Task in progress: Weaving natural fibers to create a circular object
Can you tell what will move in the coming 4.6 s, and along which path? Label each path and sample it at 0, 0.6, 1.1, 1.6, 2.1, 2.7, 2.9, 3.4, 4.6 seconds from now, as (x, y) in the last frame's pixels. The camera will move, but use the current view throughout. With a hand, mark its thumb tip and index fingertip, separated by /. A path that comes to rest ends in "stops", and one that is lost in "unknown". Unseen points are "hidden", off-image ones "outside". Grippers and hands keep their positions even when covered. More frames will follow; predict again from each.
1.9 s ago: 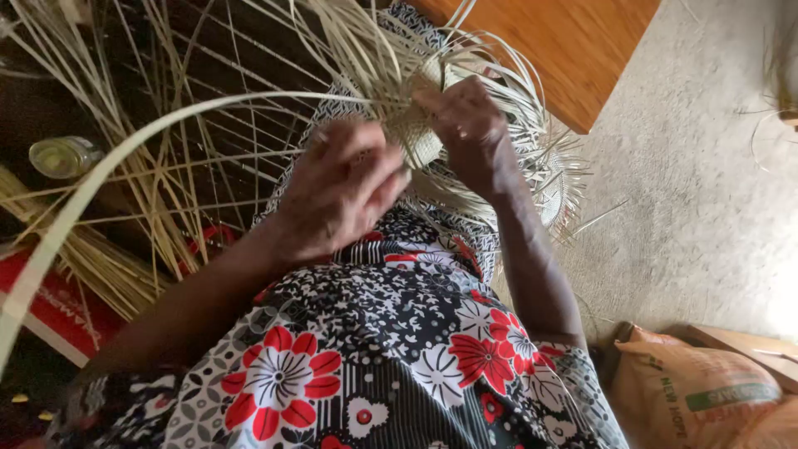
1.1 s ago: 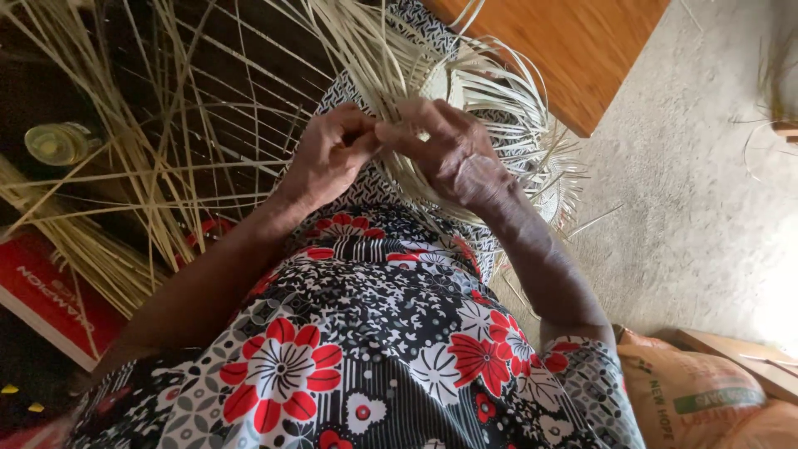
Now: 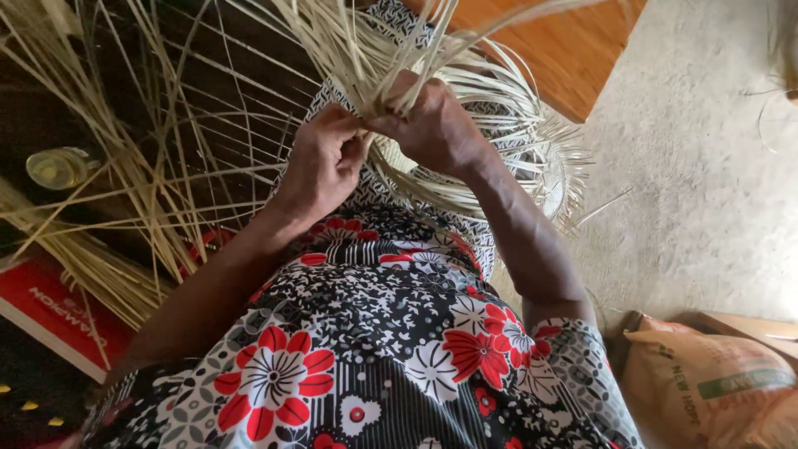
partly woven straw hat crown with long loose strands: (405, 125) (399, 127) (398, 126) (395, 128) (392, 131) (392, 134) (391, 135) (393, 135) (409, 143)
left hand: (372, 141)/(381, 134) (373, 139)/(381, 127) (372, 136)/(373, 137) (364, 140)/(366, 142) (355, 137)/(361, 136) (371, 138)/(373, 135) (364, 136)/(371, 139) (377, 134)/(382, 128) (380, 134)/(353, 163)
right hand: (367, 118)/(377, 125) (362, 114)/(372, 121) (375, 98)/(375, 108) (381, 111)/(384, 112) (377, 120)/(384, 134) (369, 110)/(368, 119) (372, 111)/(378, 128) (381, 72)/(406, 77) (423, 179)/(428, 178)

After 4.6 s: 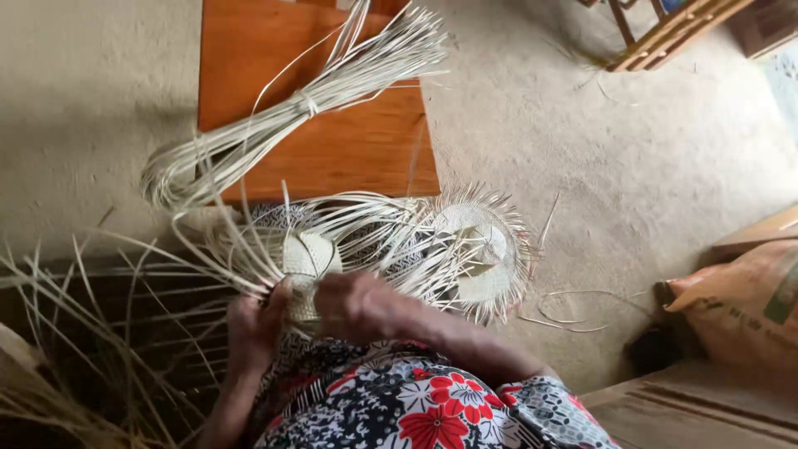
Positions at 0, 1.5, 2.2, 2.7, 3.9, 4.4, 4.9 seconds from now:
partly woven straw hat crown with long loose strands: (309, 274) (300, 281) (295, 273) (293, 276) (300, 279) (303, 287) (301, 286)
left hand: (287, 282)/(283, 313) (272, 295)/(261, 294) (259, 293)/(256, 297) (262, 320)/(237, 342) (265, 319)/(274, 303) (262, 319)/(267, 322) (270, 322)/(268, 312)
right hand: (330, 293)/(336, 289) (276, 286)/(267, 284) (230, 366)/(223, 364) (278, 279)/(259, 271) (279, 299)/(273, 305) (380, 145)/(360, 133) (255, 304)/(264, 307)

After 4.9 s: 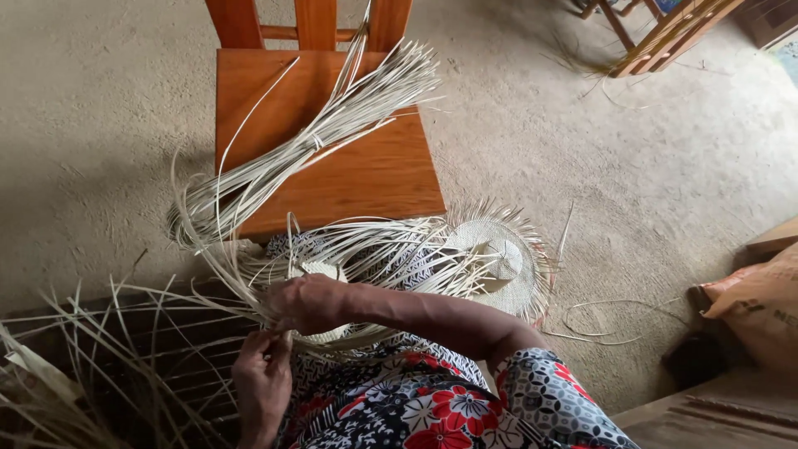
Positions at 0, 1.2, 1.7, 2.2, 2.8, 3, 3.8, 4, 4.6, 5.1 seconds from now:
partly woven straw hat crown with long loose strands: (318, 302) (319, 309) (322, 303) (316, 299) (321, 305) (323, 305) (311, 299) (316, 301) (326, 315) (302, 309)
left hand: (291, 339)/(289, 330) (292, 343)/(291, 328) (297, 321)/(301, 316) (279, 326)/(290, 319) (299, 330)/(290, 312) (303, 330)/(295, 312) (284, 321)/(293, 317) (298, 313)/(304, 309) (298, 318)/(305, 325) (289, 317)/(285, 316)
right hand: (276, 323)/(285, 325) (278, 321)/(273, 320) (300, 308)/(298, 310) (295, 319)/(290, 317) (288, 306)/(288, 308) (288, 307)/(285, 310) (292, 310)/(288, 317) (305, 304)/(307, 312) (296, 298)/(300, 302) (282, 360)/(263, 305)

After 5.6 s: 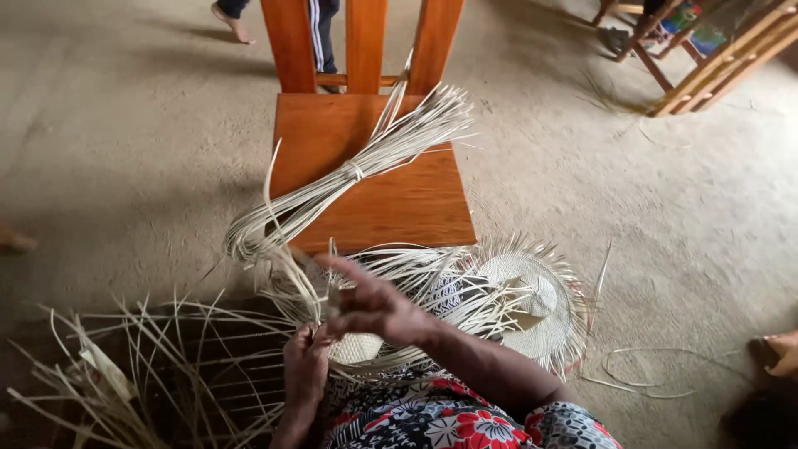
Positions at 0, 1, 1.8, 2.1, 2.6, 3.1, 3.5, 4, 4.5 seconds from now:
partly woven straw hat crown with long loose strands: (352, 329) (346, 320) (348, 315) (351, 314) (354, 312) (353, 315) (356, 314) (365, 311) (376, 294)
left hand: (329, 329)/(333, 328) (307, 324)/(319, 325) (315, 340)/(318, 349) (314, 339)/(317, 353) (251, 360)/(254, 343) (316, 324)/(322, 328) (323, 324)/(325, 324) (345, 312)/(328, 307) (358, 305)/(358, 310)
right hand: (347, 323)/(323, 255) (353, 375)/(344, 364) (348, 367)/(343, 360) (355, 380)/(338, 360) (348, 363)/(351, 365) (339, 366)/(347, 370) (358, 343)/(349, 343) (348, 309)/(332, 304) (448, 187)/(446, 176)

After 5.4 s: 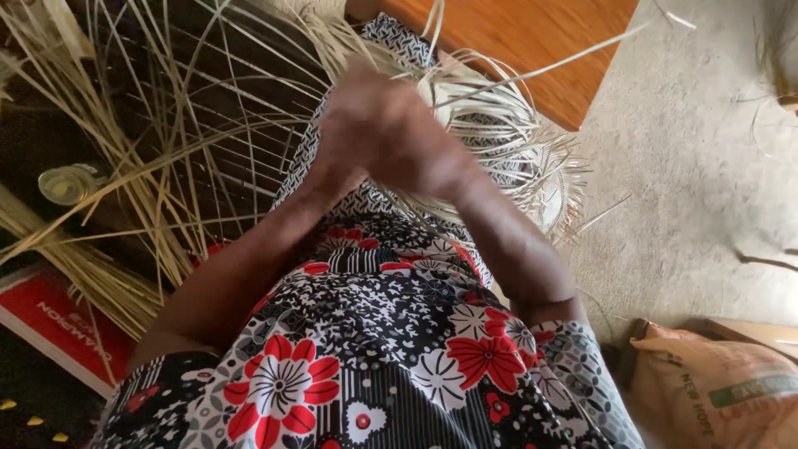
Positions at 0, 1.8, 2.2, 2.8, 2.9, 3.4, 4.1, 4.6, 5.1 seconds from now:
partly woven straw hat crown with long loose strands: (405, 131) (401, 138) (404, 133) (398, 142) stops
left hand: (393, 133)/(391, 134) (364, 148)/(374, 143) (369, 151)/(369, 156) (365, 154)/(370, 159) (365, 147)/(370, 152) (370, 149)/(378, 141) (366, 136)/(369, 148) (376, 144)/(379, 134) (375, 141)/(377, 142)
right hand: (320, 131)/(335, 152) (378, 140)/(380, 140) unknown

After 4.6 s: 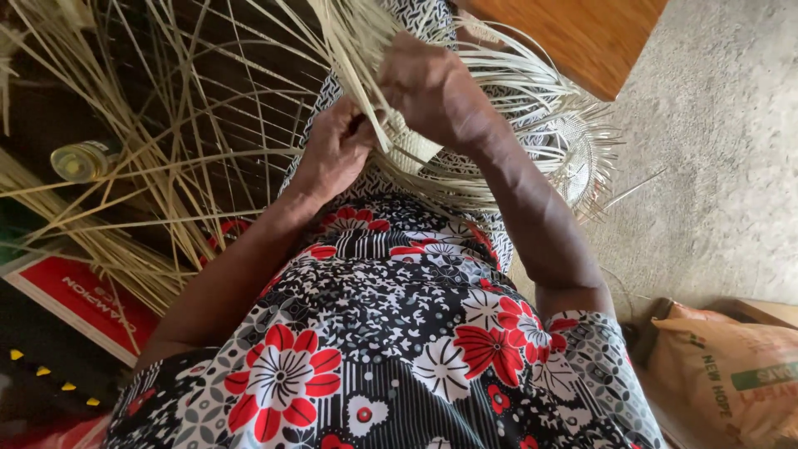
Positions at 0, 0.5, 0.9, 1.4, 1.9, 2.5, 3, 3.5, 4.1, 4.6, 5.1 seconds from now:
partly woven straw hat crown with long loose strands: (411, 125) (409, 127) (417, 126) (422, 112) (425, 107) (430, 117) (430, 115) (396, 127) (385, 127) (381, 139) (381, 150)
left hand: (387, 124)/(390, 114) (385, 122)/(388, 122) (384, 124)/(395, 115) (389, 112)/(386, 127) (397, 110)/(394, 113) (409, 125)/(405, 136) (391, 216)/(364, 219) (352, 124)/(347, 121) (321, 142)/(330, 129) (320, 136)/(324, 143) (337, 152)/(344, 131)
right hand: (384, 82)/(382, 94) (396, 111)/(393, 131) (388, 66)/(397, 81) (491, 180)/(463, 187) (522, 200)/(528, 217) (437, 103)/(427, 123) (440, 86)/(411, 79) (392, 126)/(357, 110) (357, 111)/(353, 108) (354, 150)/(349, 148) (340, 120)/(329, 113)

